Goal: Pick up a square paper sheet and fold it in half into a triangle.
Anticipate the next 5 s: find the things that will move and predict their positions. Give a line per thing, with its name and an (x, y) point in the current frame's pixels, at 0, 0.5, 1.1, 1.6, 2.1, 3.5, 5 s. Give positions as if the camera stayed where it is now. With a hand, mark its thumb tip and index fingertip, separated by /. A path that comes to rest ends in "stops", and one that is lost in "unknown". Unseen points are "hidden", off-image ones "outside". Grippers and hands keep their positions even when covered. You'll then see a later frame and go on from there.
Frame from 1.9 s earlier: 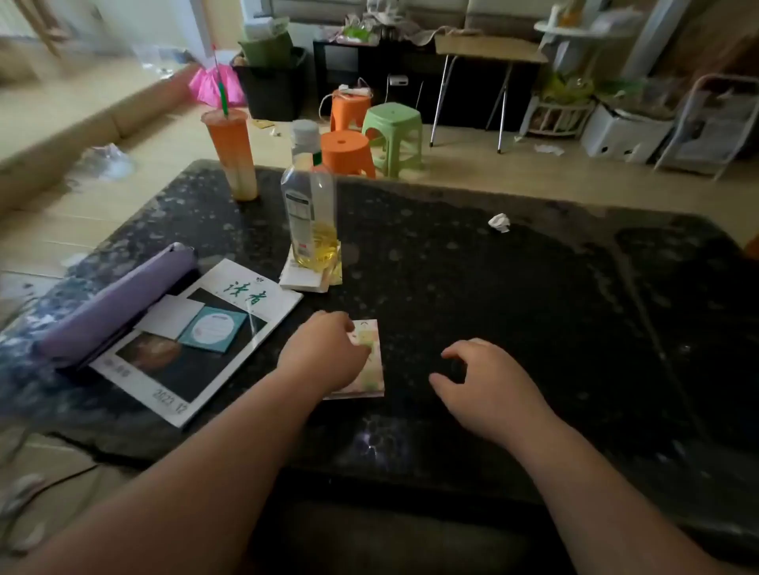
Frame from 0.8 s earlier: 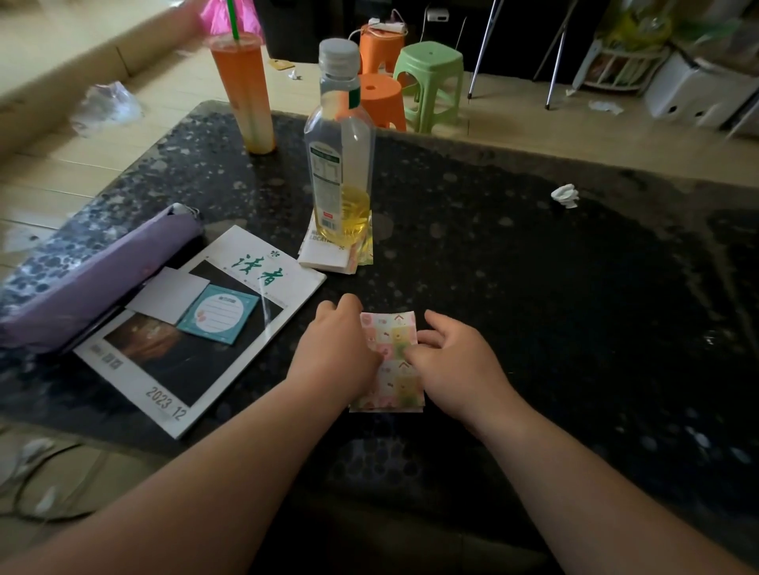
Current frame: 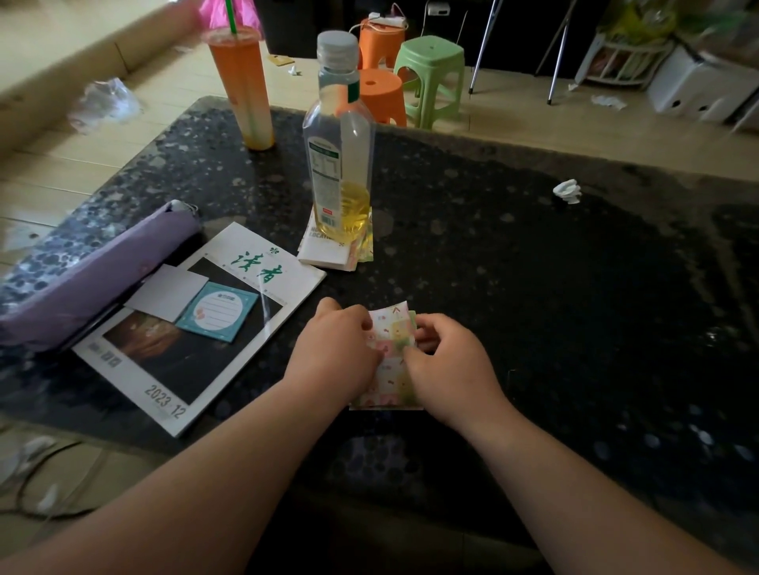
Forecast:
patterned origami sheet with white back: (385, 354) (380, 356) (385, 353) (376, 347) (463, 343) (542, 421) (560, 410)
stack of patterned origami sheets: (388, 364) (388, 364) (396, 365) (404, 354) (412, 359) stops
left hand: (380, 343)/(368, 316) (416, 317)/(394, 345) (418, 322)/(400, 345) (383, 326)/(377, 342) (457, 326)/(458, 322) (540, 394)/(555, 390) (556, 402)/(562, 402)
right hand: (405, 339)/(406, 311) (416, 334)/(385, 348) (421, 336)/(389, 340) (414, 318)/(398, 340) (518, 302)/(502, 317) (580, 390)/(581, 375) (557, 418)/(555, 384)

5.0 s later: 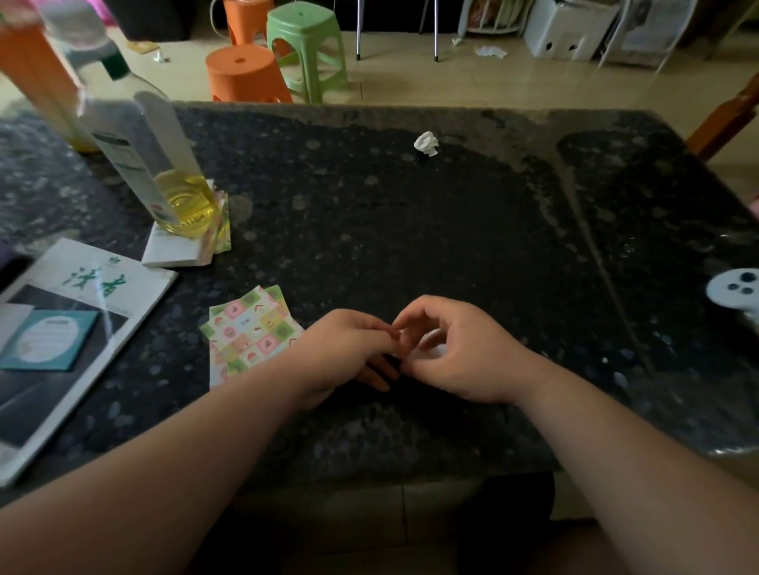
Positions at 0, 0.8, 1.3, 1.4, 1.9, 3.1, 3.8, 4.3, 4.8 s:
patterned origami sheet with white back: (417, 353) (417, 366) (410, 365) (410, 365) (414, 369) (413, 378) (411, 378) (407, 378) (405, 378)
left hand: (402, 347)/(409, 346) (370, 337)/(369, 330) (365, 325)/(376, 324) (369, 324)/(382, 317) (399, 358)/(408, 336) (373, 386)/(390, 365) (387, 388)/(391, 374) (409, 509)/(393, 397) (428, 515)/(403, 403)
right hand: (396, 362)/(388, 331) (416, 335)/(414, 338) (411, 362)/(401, 355) (411, 361)/(400, 351) (417, 361)/(409, 349) (404, 367)/(417, 384) (407, 370)/(420, 382) (413, 372)/(426, 385) (415, 372)/(426, 384)

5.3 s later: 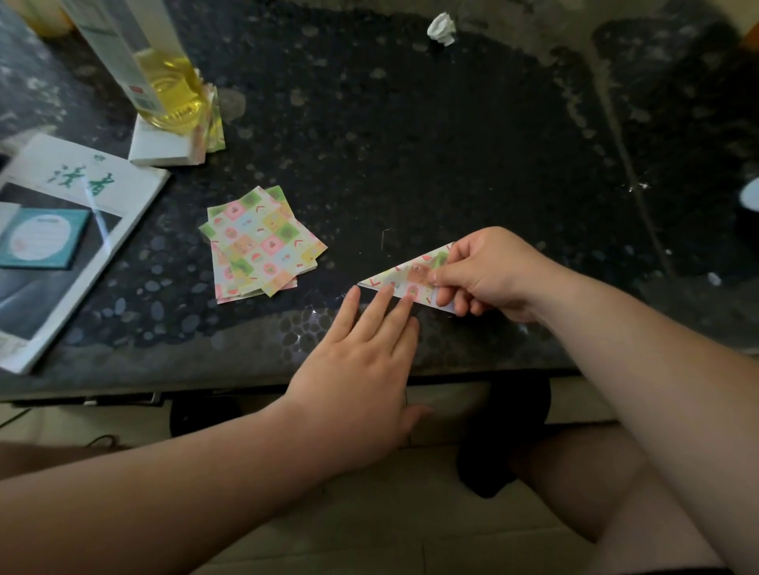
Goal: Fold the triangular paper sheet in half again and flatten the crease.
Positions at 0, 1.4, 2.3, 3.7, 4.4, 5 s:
left hand: (429, 403)/(407, 314) (442, 374)/(407, 288) (439, 374)/(409, 288) (461, 377)/(417, 283) (462, 386)/(423, 278) (477, 378)/(427, 277)

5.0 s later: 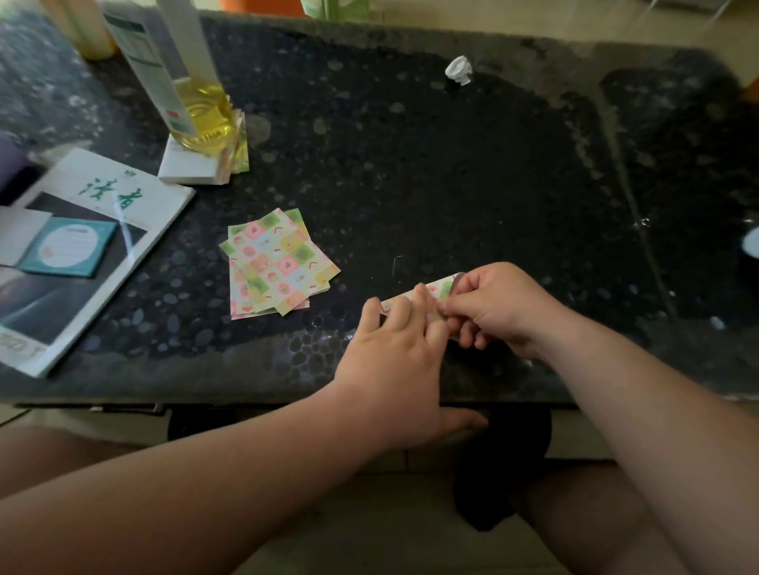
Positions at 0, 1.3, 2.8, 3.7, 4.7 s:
patterned origami sheet with white back: (429, 300) (455, 307) (459, 309) (434, 273) (417, 261)
left hand: (481, 409)/(436, 306) (445, 294)/(438, 299) (417, 249)/(423, 257) (375, 223)/(379, 224) (407, 247)/(404, 217)
right hand: (438, 305)/(448, 315) (491, 281)/(489, 280) (434, 266)/(433, 273) (476, 265)/(480, 269) (479, 286)/(451, 255)

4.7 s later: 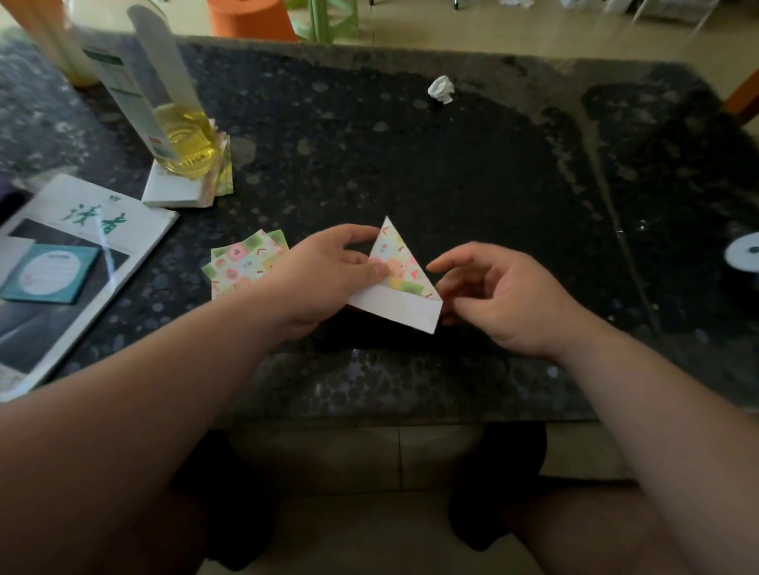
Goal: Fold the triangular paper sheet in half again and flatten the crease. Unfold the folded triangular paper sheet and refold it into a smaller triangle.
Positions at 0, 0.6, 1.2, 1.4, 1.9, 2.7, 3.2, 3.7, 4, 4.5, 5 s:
patterned origami sheet with white back: (397, 282) (413, 288) (417, 317) (423, 322) stops
left hand: (387, 269)/(384, 238) (376, 273)/(389, 239) (395, 339)/(407, 333) (404, 359)/(413, 355) (416, 346)/(413, 350) (421, 343)/(415, 349) (417, 342)/(411, 349) (413, 342)/(408, 349) (415, 341)/(411, 348) (407, 338)/(407, 349) (408, 337)/(404, 345)
right hand: (459, 306)/(430, 277) (428, 300)/(434, 293) (433, 328)/(433, 315) (437, 333)/(438, 318) (438, 349)/(444, 337) (438, 361)/(441, 356) (438, 362)/(441, 353) (424, 356)/(436, 352) (424, 357)/(436, 351) (430, 361)/(439, 353) (429, 361)/(439, 353)

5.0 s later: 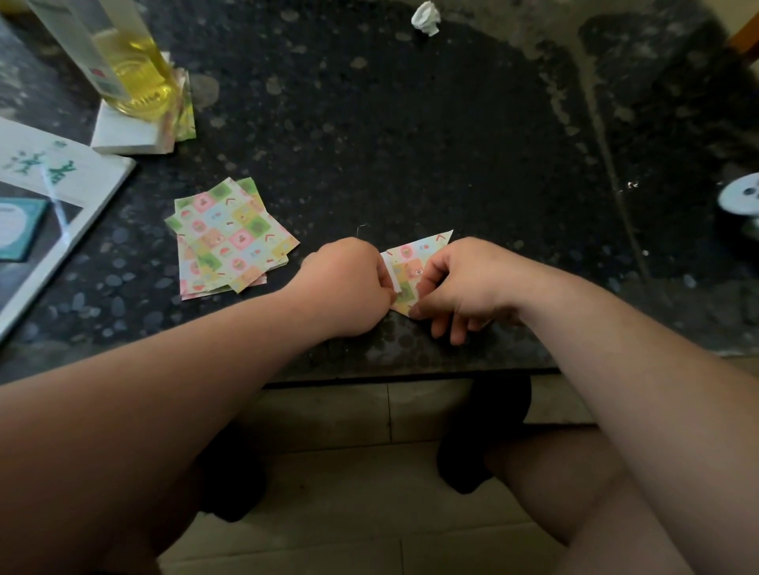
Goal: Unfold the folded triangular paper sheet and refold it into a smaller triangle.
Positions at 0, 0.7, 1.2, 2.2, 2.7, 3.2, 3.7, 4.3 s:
left hand: (390, 287)/(386, 296) (390, 288)/(389, 295) (391, 287)/(388, 295) (419, 425)/(397, 334) (449, 413)/(426, 316) (410, 431)/(388, 336) (413, 436)/(394, 329) (431, 411)/(417, 294)

